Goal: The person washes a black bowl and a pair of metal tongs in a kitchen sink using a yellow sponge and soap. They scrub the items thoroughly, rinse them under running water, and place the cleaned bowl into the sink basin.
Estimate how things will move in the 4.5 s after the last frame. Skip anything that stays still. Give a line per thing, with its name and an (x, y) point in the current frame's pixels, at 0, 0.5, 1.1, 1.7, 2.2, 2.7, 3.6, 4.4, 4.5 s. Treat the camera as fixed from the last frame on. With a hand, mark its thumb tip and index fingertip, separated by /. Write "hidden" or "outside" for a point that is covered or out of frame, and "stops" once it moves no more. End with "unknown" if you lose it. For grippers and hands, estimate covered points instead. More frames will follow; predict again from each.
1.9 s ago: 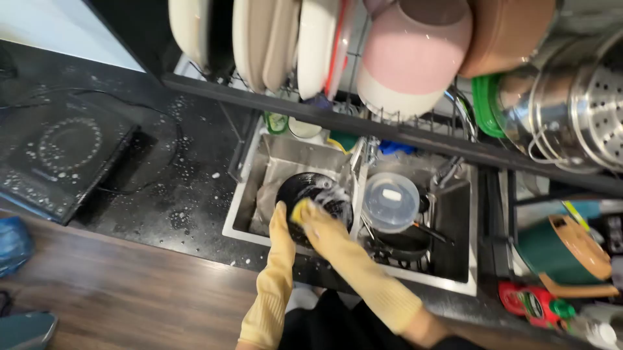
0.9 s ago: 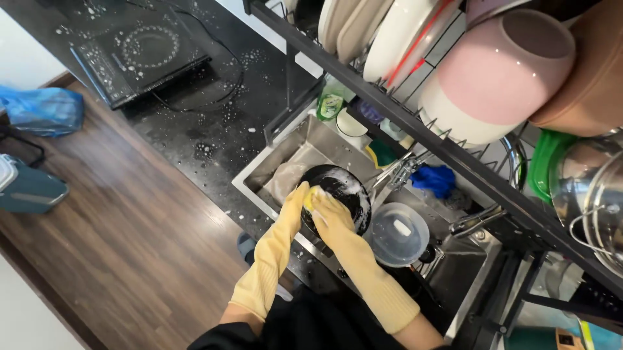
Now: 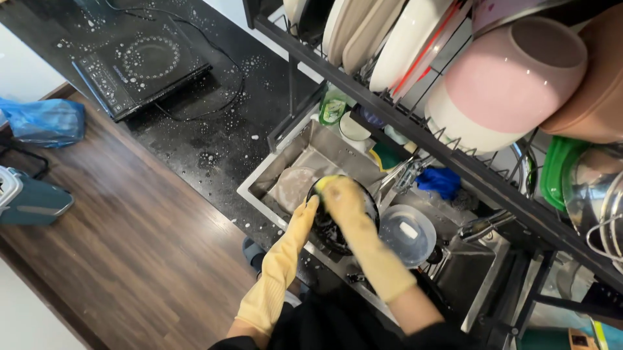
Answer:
black bowl: (343, 214) (331, 198) (311, 201) (332, 203) (337, 204) (340, 205) (329, 209) (320, 201) (310, 200)
yellow sponge: (327, 184) (314, 198) (330, 202) (342, 168) (312, 183) (309, 181) (317, 185) (308, 192) (332, 187)
left hand: (319, 196)/(319, 194) (304, 205)/(310, 194) (282, 200)/(284, 195) (314, 194)/(313, 192) (313, 203)/(305, 199) (316, 204)/(310, 200) (310, 210)/(299, 204) (301, 209)/(286, 206) (295, 211)/(279, 209)
right hand: (323, 193)/(325, 196) (311, 210)/(311, 206) (325, 212)/(326, 206) (344, 184)/(342, 175) (314, 197)/(316, 191) (310, 196)/(311, 189) (315, 200)/(317, 201) (308, 203)/(310, 198) (322, 208)/(325, 202)

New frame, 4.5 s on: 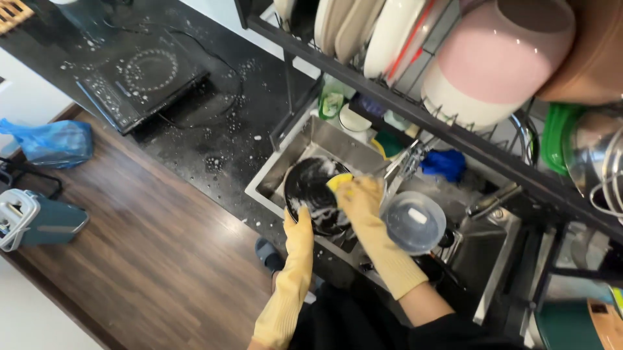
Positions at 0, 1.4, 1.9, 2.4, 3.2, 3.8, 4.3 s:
black bowl: (319, 196) (298, 193) (271, 191) (270, 198) (257, 197) (258, 185) (255, 190)
yellow sponge: (340, 182) (297, 178) (280, 174) (275, 181) (262, 178) (265, 166) (263, 171)
metal tongs: (395, 167) (395, 167) (395, 167) (335, 162) (358, 182) (370, 165) (374, 178)
left hand: (306, 208)/(289, 207) (283, 204)/(284, 207) (258, 202)/(255, 207) (256, 214)/(255, 217) (246, 212)/(244, 217) (247, 197)/(244, 204) (244, 205)/(240, 211)
right hand: (331, 204)/(334, 197) (298, 196)/(295, 179) (339, 181)/(348, 156) (332, 187)/(333, 168) (353, 197)/(343, 185) (354, 189)/(345, 181) (361, 198)/(347, 200)

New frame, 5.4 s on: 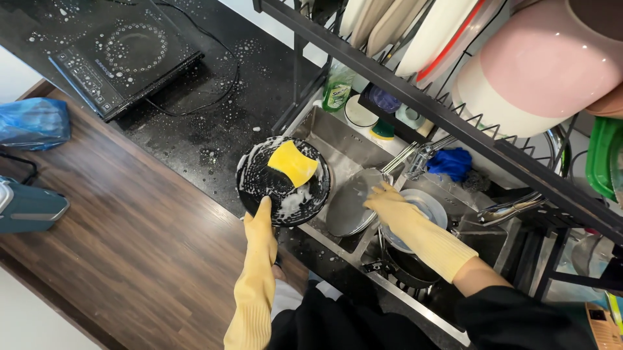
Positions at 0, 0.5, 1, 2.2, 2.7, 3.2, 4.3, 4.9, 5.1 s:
black bowl: (283, 181) (325, 181) (324, 177) (310, 155) (307, 163) (303, 176) (324, 192) (316, 193) (324, 185)
yellow sponge: (293, 162) (327, 159) (314, 152) (321, 172) (324, 172) (330, 181) (331, 155) (339, 176) (315, 190)
left hand: (273, 191)/(265, 195) (310, 186)/(303, 186) (291, 196)/(297, 184) (290, 159)/(284, 147) (288, 163)/(285, 152) (285, 178)/(285, 168) (312, 202)/(309, 188) (302, 201)/(302, 191) (305, 196)/(305, 185)
right hand: (378, 216)/(367, 209) (325, 183)/(329, 160) (309, 163)/(319, 162) (313, 175)/(317, 182) (319, 184)/(324, 185) (331, 192)/(334, 190) (322, 176)/(326, 172) (328, 184)/(328, 180) (320, 199)/(319, 196)

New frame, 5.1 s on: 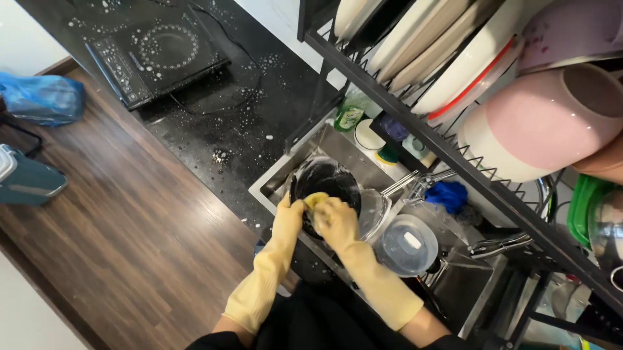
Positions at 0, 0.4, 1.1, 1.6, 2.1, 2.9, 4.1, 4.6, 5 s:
black bowl: (326, 196) (320, 187) (338, 194) (352, 211) (342, 189) (340, 194) (326, 199) (325, 198) (329, 203)
yellow sponge: (315, 200) (333, 202) (374, 180) (348, 167) (325, 183) (377, 187) (351, 200) (331, 190) (338, 186)
left hand: (307, 205)/(308, 194) (304, 193)/(301, 181) (326, 197)/(323, 194) (337, 202)/(335, 201) (322, 194)/(316, 188) (322, 196)/(315, 189) (322, 192)/(311, 191) (328, 197)/(319, 196) (335, 200)/(326, 196)
right hand: (320, 209)/(319, 207) (331, 217)/(337, 215) (368, 192)/(377, 180) (343, 185)/(347, 177) (327, 199)/(330, 193) (382, 190)/(380, 196) (341, 220)/(346, 196) (339, 209)/(341, 201) (335, 201)/(339, 194)

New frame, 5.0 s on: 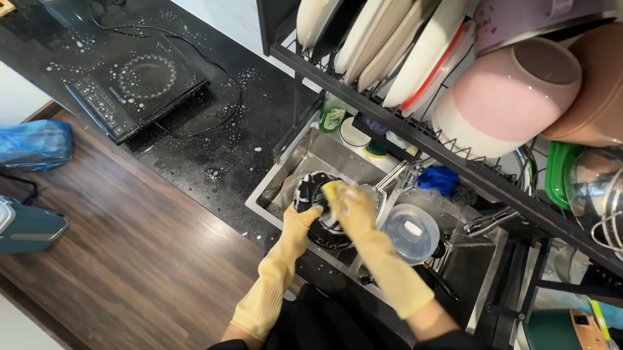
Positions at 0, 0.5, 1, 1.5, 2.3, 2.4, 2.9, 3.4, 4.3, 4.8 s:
black bowl: (324, 209) (326, 215) (318, 220) (325, 214) (311, 205) (313, 213) (317, 210) (311, 198) (318, 212) (308, 194)
yellow sponge: (332, 191) (309, 195) (307, 179) (330, 175) (324, 162) (302, 176) (325, 171) (345, 181) (311, 176) (306, 197)
left hand: (329, 205)/(320, 202) (331, 219)/(321, 210) (325, 220)/(318, 212) (326, 220)/(319, 213) (314, 206)/(308, 203) (317, 210)/(310, 210) (321, 218)/(314, 218) (318, 206)/(311, 208) (328, 204)/(322, 205) (294, 186)/(299, 194)
right hand: (331, 206)/(334, 198) (320, 202)/(315, 194) (309, 203)/(307, 196) (328, 189)/(330, 185) (319, 175)/(320, 170) (305, 188)/(303, 178) (319, 195)/(322, 187) (338, 185)/(343, 186) (319, 192)/(315, 176) (314, 210)/(315, 197)

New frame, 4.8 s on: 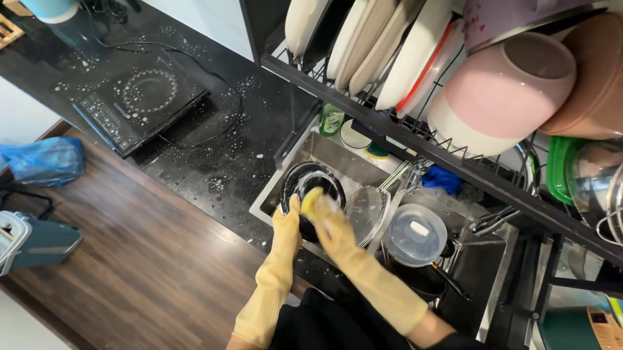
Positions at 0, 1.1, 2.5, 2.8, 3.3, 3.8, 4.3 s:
black bowl: (313, 199) (317, 207) (322, 191) (323, 208) (331, 209) (326, 195) (313, 202)
yellow sponge: (311, 201) (341, 176) (311, 222) (332, 176) (311, 185) (302, 188) (330, 207)
left hand: (298, 192)/(304, 200) (302, 197)/(309, 208) (290, 183)/(289, 192) (299, 197)/(301, 203) (303, 200)/(303, 202) (296, 192)/(298, 193) (284, 213)/(286, 209)
right hand: (320, 214)/(320, 201) (333, 189)/(337, 180) (322, 236)/(315, 219) (334, 207)/(333, 184) (312, 210)/(314, 187) (306, 217)/(306, 197) (334, 224)/(329, 205)

